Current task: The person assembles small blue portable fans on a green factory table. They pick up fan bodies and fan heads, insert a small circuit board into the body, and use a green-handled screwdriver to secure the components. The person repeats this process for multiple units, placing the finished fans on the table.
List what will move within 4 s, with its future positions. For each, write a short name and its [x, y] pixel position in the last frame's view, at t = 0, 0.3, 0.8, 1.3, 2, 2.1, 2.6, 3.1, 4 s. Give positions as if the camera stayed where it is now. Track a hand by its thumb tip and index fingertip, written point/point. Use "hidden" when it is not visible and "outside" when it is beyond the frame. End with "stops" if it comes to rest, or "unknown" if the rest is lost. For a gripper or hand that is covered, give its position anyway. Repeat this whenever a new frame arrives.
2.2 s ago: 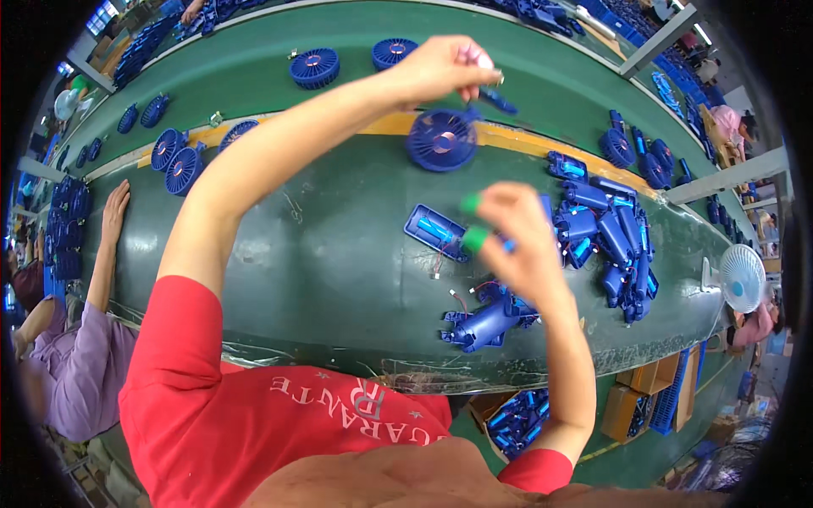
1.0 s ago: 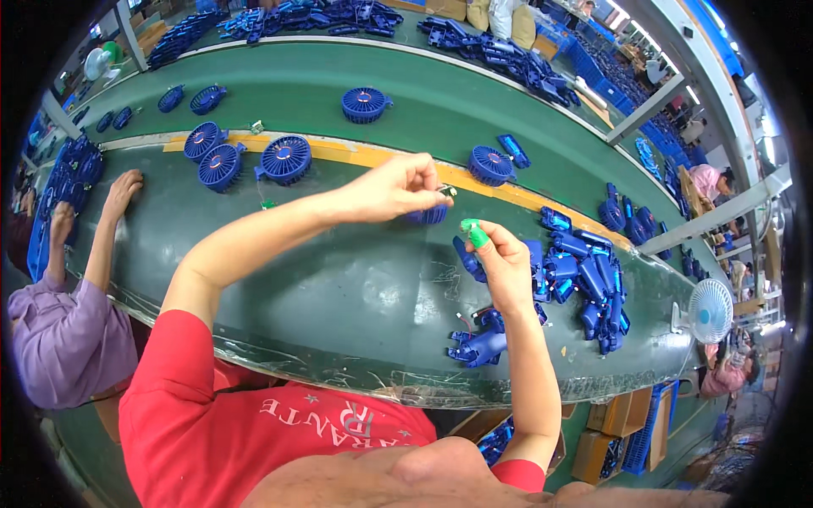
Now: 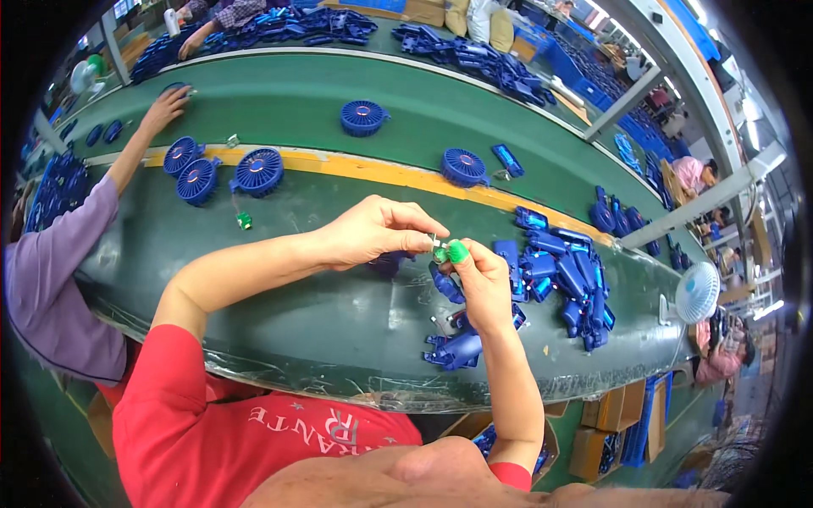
round blue fan head: [387, 260] [395, 263] [411, 259] [487, 188] stops
round blue fan head: [362, 117] [362, 117] [362, 117] [362, 117] [351, 149] [377, 165] [375, 202] [371, 206] [372, 221]
blue fan body with battery: [446, 283] [449, 284] [461, 278] [472, 151] stops
blue fan body with battery: [447, 349] [447, 349] [447, 349] [447, 349] [428, 323] [424, 311] [423, 258] [401, 271] [393, 286]
small green circuit board: [437, 243] [446, 249] [457, 236] [490, 154] [490, 154] [490, 154] [490, 154] [490, 154] hidden
small green circuit board: hidden hidden hidden hidden hidden [398, 198] [395, 237] [383, 239] [390, 262]
left hand: [427, 247]/[444, 237] [434, 251]/[448, 242] [443, 251]/[443, 239] [441, 124]/[445, 101] [395, 184]/[397, 180] [396, 206]/[400, 198] [397, 245]/[404, 229] [389, 248]/[392, 237] [386, 255]/[392, 254]
right hand: [450, 249]/[440, 257] [450, 252]/[438, 261] [452, 248]/[442, 263] [441, 332]/[450, 325] [441, 304]/[439, 291] [441, 291]/[437, 287] [468, 266]/[458, 249] [426, 263]/[419, 244] [411, 275]/[415, 245]

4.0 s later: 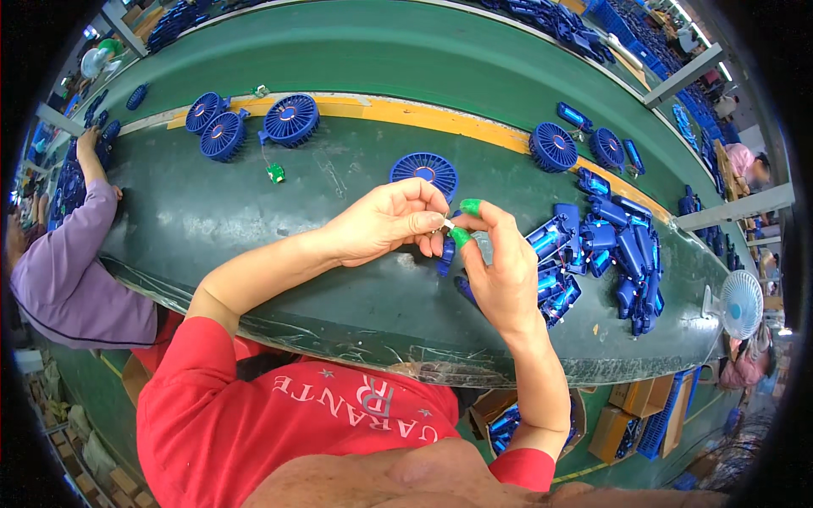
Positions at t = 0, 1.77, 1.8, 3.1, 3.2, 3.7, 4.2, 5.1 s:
round blue fan head: [423, 177] [417, 116] [417, 106] [380, 88] stops
round blue fan head: [291, 119] [291, 119] [291, 119] [282, 153] [283, 157] [299, 172] [314, 185] [350, 204]
blue fan body with battery: [446, 254] [461, 85] [448, 70] stops
blue fan body with battery: [467, 290] [467, 290] [485, 295] [410, 223] [417, 224] [422, 221] [398, 257] [407, 298]
small green circuit board: [443, 224] [432, 50] [432, 48] [412, 62] stops
small green circuit board: [276, 173] hidden hidden [341, 187] [346, 187] [361, 212] [366, 228] [373, 264]
left hand: [438, 215]/[445, 213] [450, 97]/[453, 75] [442, 92]/[448, 62] [348, 189]/[359, 172] [353, 187]/[367, 172] [382, 219]/[394, 210] [394, 237]/[407, 225] [391, 284]/[400, 265]
right hand: [465, 239]/[473, 206] [490, 271]/[493, 245] [485, 284]/[488, 256] [447, 251]/[442, 231] [454, 249]/[450, 231] [457, 247]/[453, 232] [435, 250]/[434, 238] [408, 284]/[409, 279]

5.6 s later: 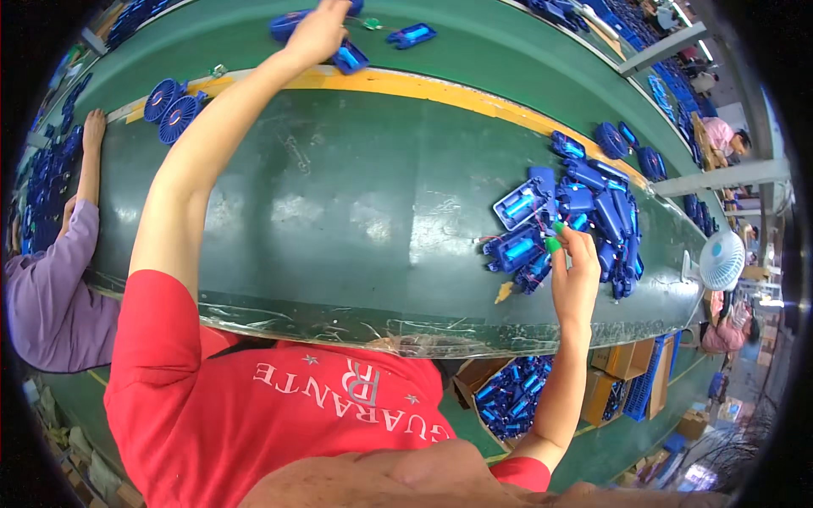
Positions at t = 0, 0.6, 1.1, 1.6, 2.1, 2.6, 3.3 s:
round blue fan head: [179, 119] [179, 119] [159, 131] [276, 141] [305, 159] [303, 162] [327, 167]
blue fan body with battery: [347, 56] [349, 34] stops
blue fan body with battery: [521, 203] [529, 219] [482, 218] [449, 209] [418, 215] [403, 241] [415, 254]
small green circuit board: [353, 111] [326, 18] stops
small green circuit board: hidden hidden [227, 88] [277, 131] [361, 206] [367, 214] [385, 221]
left hand: [349, 29]/[352, 6] [220, 97]/[207, 79] [226, 93]/[224, 85] [371, 171]/[365, 156] [364, 221]/[374, 199] [363, 223]/[381, 205] [382, 233]/[400, 214]
right hand: [554, 244]/[560, 230] [564, 216]/[568, 205] [499, 191]/[492, 178] [448, 195]/[442, 188] [406, 215]/[409, 209] [385, 224]/[385, 220] [399, 230]/[393, 230]

